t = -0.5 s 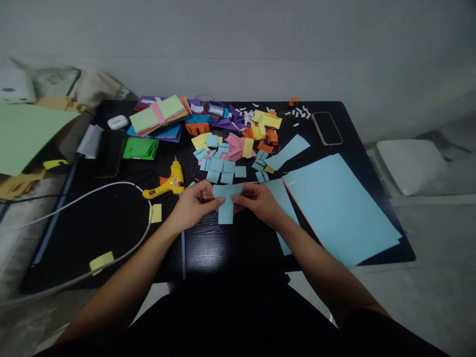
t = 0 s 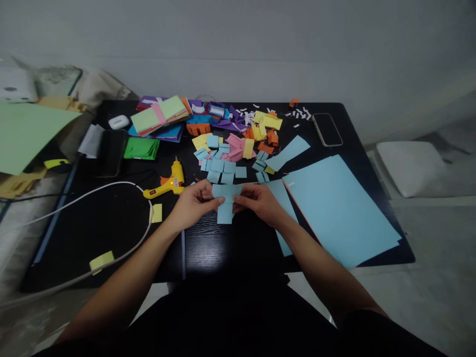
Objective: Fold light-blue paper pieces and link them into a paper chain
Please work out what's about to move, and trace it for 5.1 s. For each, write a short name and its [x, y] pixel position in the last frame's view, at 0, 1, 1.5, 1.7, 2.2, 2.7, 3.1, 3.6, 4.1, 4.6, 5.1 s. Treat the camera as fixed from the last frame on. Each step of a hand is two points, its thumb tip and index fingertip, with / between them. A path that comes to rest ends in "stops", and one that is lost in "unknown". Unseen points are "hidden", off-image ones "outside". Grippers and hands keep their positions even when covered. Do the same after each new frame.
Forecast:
left hand: [228, 199]/[210, 200] [221, 190]/[220, 178] [222, 192]/[220, 177] [223, 193]/[219, 177] [224, 198]/[226, 191] [221, 198]/[227, 197] [221, 201]/[222, 201] [225, 197]/[226, 197] [223, 194]/[221, 197] [226, 199]/[220, 201] [226, 196]/[224, 195]
right hand: [232, 198]/[232, 197] [231, 195]/[232, 188] [235, 189]/[233, 188] [232, 192]/[235, 184] [225, 204]/[229, 198] [233, 195]/[231, 193] [229, 197]/[233, 192] [227, 199]/[228, 195] [227, 200]/[230, 199] [230, 196]/[238, 188] [227, 199]/[229, 192]

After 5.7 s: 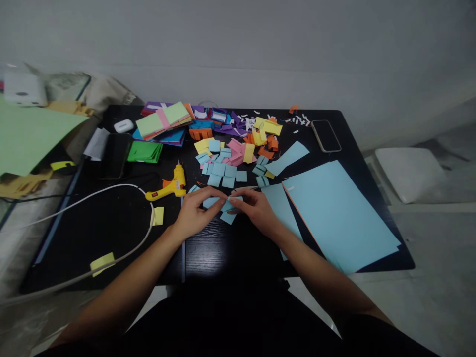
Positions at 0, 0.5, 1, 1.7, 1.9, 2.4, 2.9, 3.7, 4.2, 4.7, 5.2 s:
light-blue T-shaped paper piece: [225, 203] [225, 203] [227, 198] [227, 201] [228, 202] [228, 203] [229, 207] [227, 206] [228, 206] [227, 200] [225, 190]
right hand: [229, 200]/[230, 198] [227, 200]/[229, 200] [227, 205]/[231, 194] [228, 203]/[232, 197] [228, 202]/[233, 197] [228, 202]/[233, 198] [233, 199]/[233, 200] [228, 201]/[230, 195] [230, 199]/[230, 197] [232, 198]/[231, 197] [232, 197]/[235, 186]

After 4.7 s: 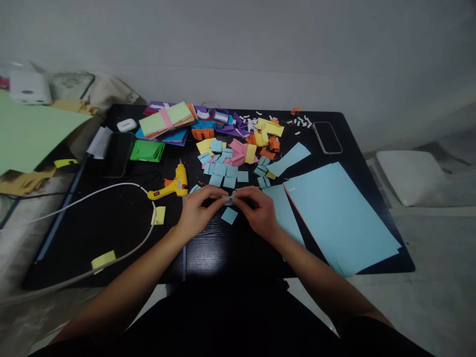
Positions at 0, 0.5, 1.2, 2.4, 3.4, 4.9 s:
light-blue T-shaped paper piece: [228, 200] [227, 191] [225, 196] [228, 195] [229, 194] [223, 199]
left hand: [228, 199]/[228, 196] [227, 203]/[228, 195] [222, 198]/[225, 188] [228, 202]/[225, 184] [225, 196]/[217, 184] [222, 197]/[223, 191]
right hand: [233, 198]/[232, 197] [233, 197]/[236, 187] [234, 195]/[233, 190] stops

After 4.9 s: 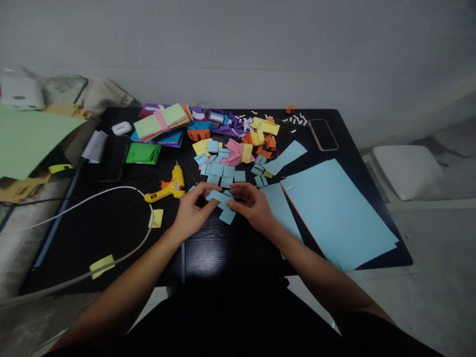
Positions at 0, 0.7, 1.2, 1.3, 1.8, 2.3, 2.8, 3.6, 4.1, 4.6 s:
left hand: [219, 198]/[221, 191] [223, 200]/[224, 199] [223, 203]/[227, 200] [223, 203]/[227, 200] [224, 203]/[227, 201] [222, 202]/[226, 199] [226, 204]/[228, 203] [223, 197]/[225, 195] [223, 197]/[223, 196] [224, 199]/[226, 192]
right hand: [225, 204]/[229, 189] [227, 200]/[229, 195] [227, 200]/[233, 195] [227, 200]/[233, 195] [227, 200]/[233, 196] [226, 201]/[231, 198] [227, 200]/[233, 197] [225, 206]/[229, 197] stops

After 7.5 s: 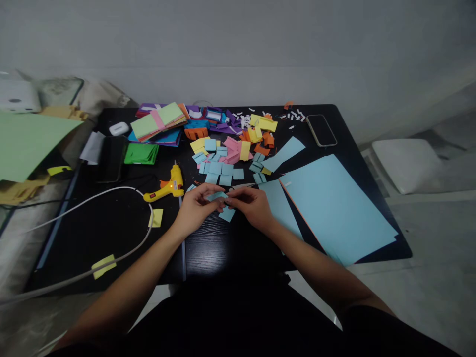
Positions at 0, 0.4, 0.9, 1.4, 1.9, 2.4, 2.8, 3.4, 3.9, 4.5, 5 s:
light-blue T-shaped paper piece: [217, 197] [223, 198] [227, 203] [221, 193] [230, 189] stops

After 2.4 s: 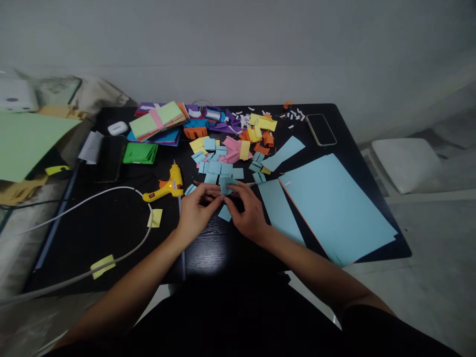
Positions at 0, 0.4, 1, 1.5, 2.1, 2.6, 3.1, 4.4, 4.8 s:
right hand: [227, 198]/[225, 188] [229, 196]/[228, 188] [229, 195]/[228, 193] [230, 196]/[228, 195] [230, 196]/[227, 197] [230, 196]/[227, 197] [229, 197]/[226, 198] [231, 198]/[220, 195] [230, 197]/[223, 194]

